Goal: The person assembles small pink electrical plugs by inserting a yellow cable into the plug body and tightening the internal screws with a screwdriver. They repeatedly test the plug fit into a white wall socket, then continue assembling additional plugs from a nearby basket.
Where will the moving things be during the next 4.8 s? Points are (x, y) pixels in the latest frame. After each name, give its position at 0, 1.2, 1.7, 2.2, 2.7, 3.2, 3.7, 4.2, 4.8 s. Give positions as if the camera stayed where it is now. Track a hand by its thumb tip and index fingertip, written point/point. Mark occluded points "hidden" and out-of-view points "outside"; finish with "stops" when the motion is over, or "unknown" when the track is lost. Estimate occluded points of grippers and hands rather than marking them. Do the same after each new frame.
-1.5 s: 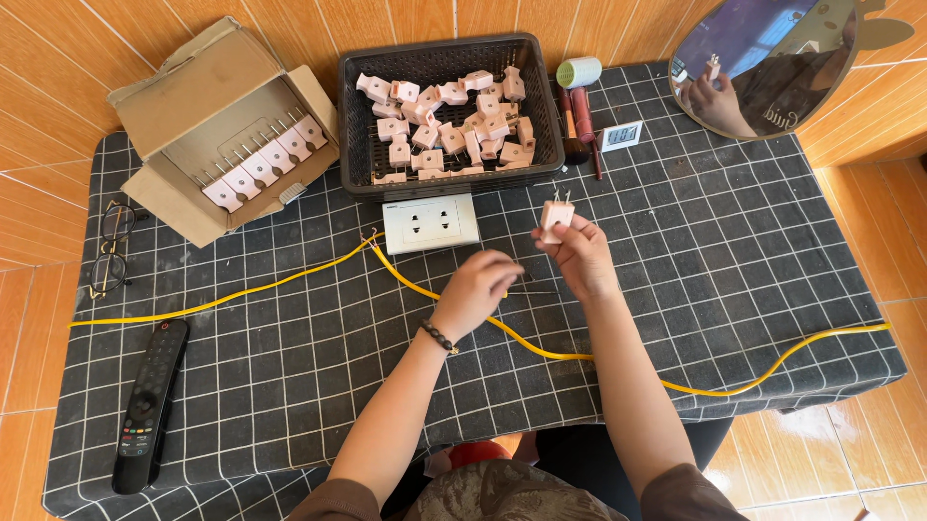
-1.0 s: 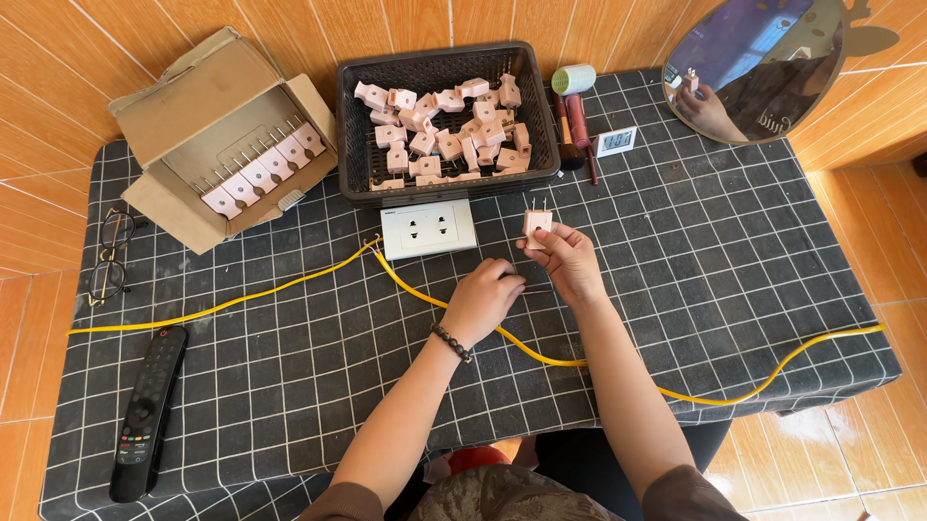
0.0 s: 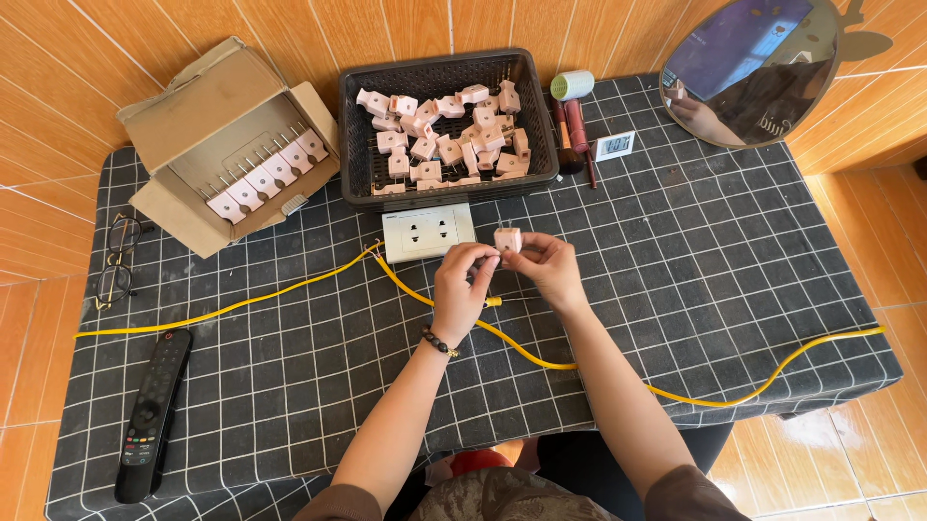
pink electrical plug: (507, 240) (558, 214) (553, 216) (552, 218) (547, 223) stops
yellow-handled screwdriver: (498, 301) (469, 241) (497, 254) (501, 256) (494, 254) stops
left hand: (496, 257)/(497, 255) (472, 251)/(456, 244) (494, 269)/(491, 257) (496, 269)/(497, 261) (489, 262)/(489, 255) (480, 260)/(483, 257) (477, 260)/(478, 252) (472, 257)/(473, 237) (473, 256)/(475, 247)
right hand: (502, 255)/(509, 240) (549, 225)/(552, 216) (543, 229)/(550, 218) (543, 232)/(552, 221) (537, 237)/(555, 227) stops

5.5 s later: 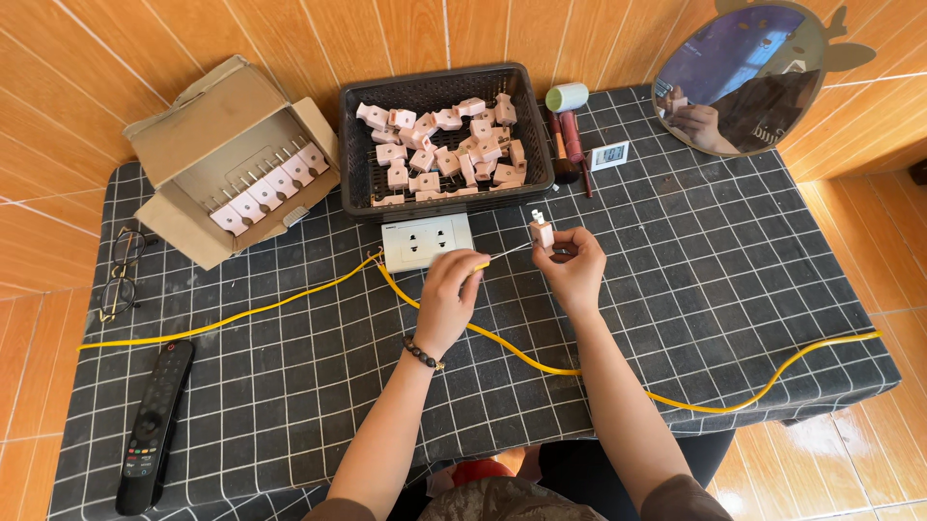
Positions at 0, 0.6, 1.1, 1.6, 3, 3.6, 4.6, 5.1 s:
pink electrical plug: (542, 233) (541, 233) (540, 233) (543, 231) (283, 151) (284, 126) stops
left hand: (478, 268)/(489, 253) (479, 269)/(488, 256) (477, 267)/(478, 252) (461, 258)/(481, 252) (294, 157)/(272, 156) (292, 134)/(284, 133) (403, 178)/(399, 174) (410, 164)/(391, 134)
right hand: (533, 249)/(552, 240) (535, 248)/(553, 239) (535, 248)/(552, 239) (538, 244)/(553, 236) (490, 277)/(484, 263) (491, 278)/(485, 275) (493, 273)/(488, 267) (495, 266)/(488, 260)

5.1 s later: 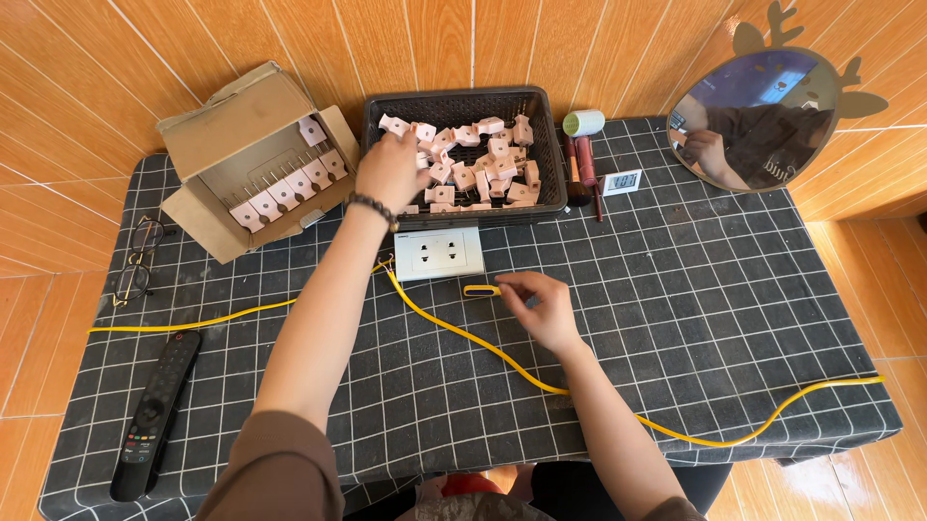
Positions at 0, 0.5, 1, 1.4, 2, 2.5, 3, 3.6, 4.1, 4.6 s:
yellow-handled screwdriver: (495, 289) (497, 288) (498, 287) (482, 271) (488, 280) (488, 280) (482, 278) (476, 274) (483, 277) (488, 277)
pink electrical plug: hidden (520, 262) (555, 245) (568, 245) (551, 249) (545, 251) (541, 252) (535, 256) (546, 253) (553, 251)
left hand: (427, 178)/(412, 148) (506, 293)/(518, 270) (482, 307)/(486, 285) (469, 278)/(472, 267) (483, 290)/(483, 277) (482, 290)/(485, 277) (474, 284)/(478, 274) (461, 274)/(468, 270) (473, 282)/(479, 271) (482, 289)/(482, 265)
right hand: (504, 284)/(497, 278) (525, 264)/(507, 273) (559, 253)/(555, 243) (582, 254)/(561, 242) (566, 259)/(543, 238) (559, 262)/(540, 243) (552, 260)/(543, 241) (541, 265)/(536, 249) (550, 262)/(548, 246) (555, 262)/(554, 245)

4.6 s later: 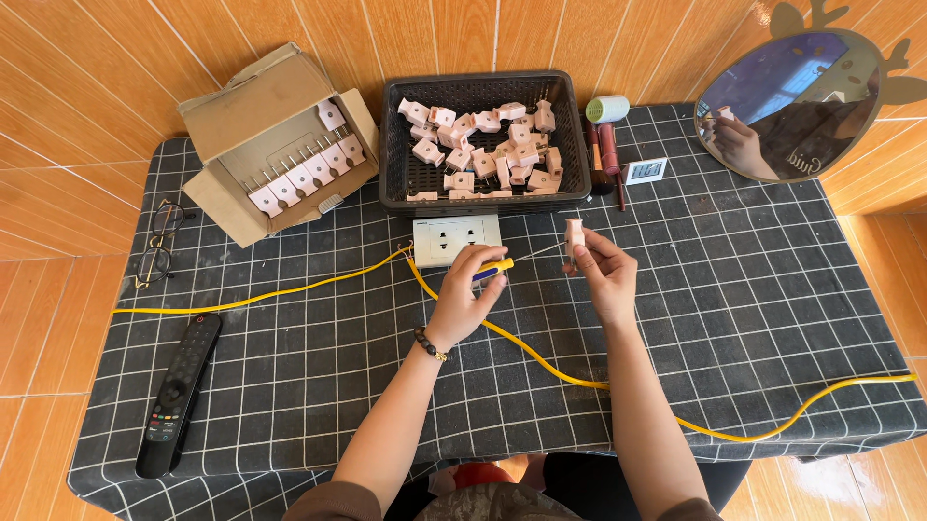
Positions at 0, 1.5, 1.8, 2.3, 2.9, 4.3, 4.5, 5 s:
pink electrical plug: (575, 237) (559, 244) stops
left hand: (503, 273)/(504, 250) (476, 257)/(489, 264) (482, 261)/(489, 256) (479, 259)/(492, 263) (486, 264)/(489, 252) (476, 257)/(489, 264) (483, 261)/(489, 256) (486, 259)/(493, 264)
right hand: (578, 249)/(577, 231) (555, 258)/(560, 237) (556, 260)/(560, 238) (556, 258)/(561, 237) (556, 257)/(560, 236) (552, 257)/(556, 238) (551, 258)/(557, 238) (543, 259)/(562, 242)

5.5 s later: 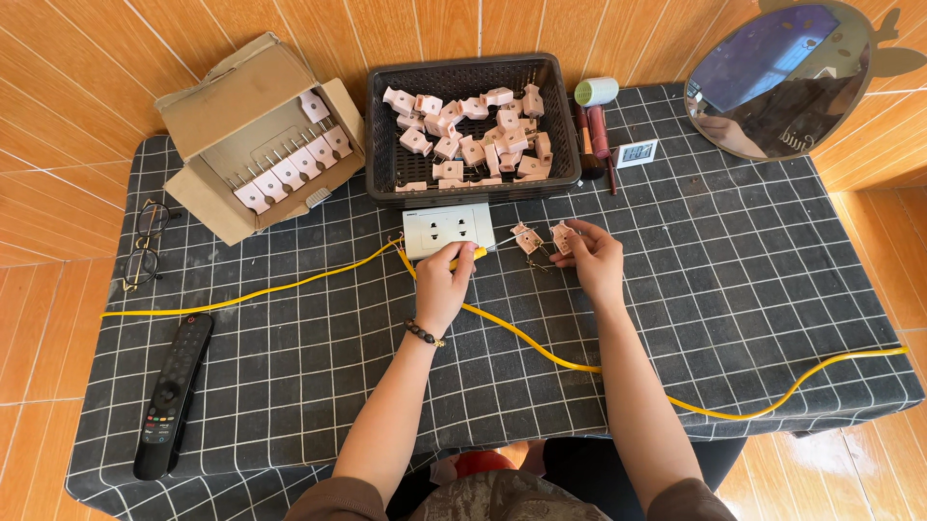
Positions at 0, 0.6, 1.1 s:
right hand: (573, 236)/(569, 222) (544, 254)/(551, 251) (548, 256)/(548, 250)

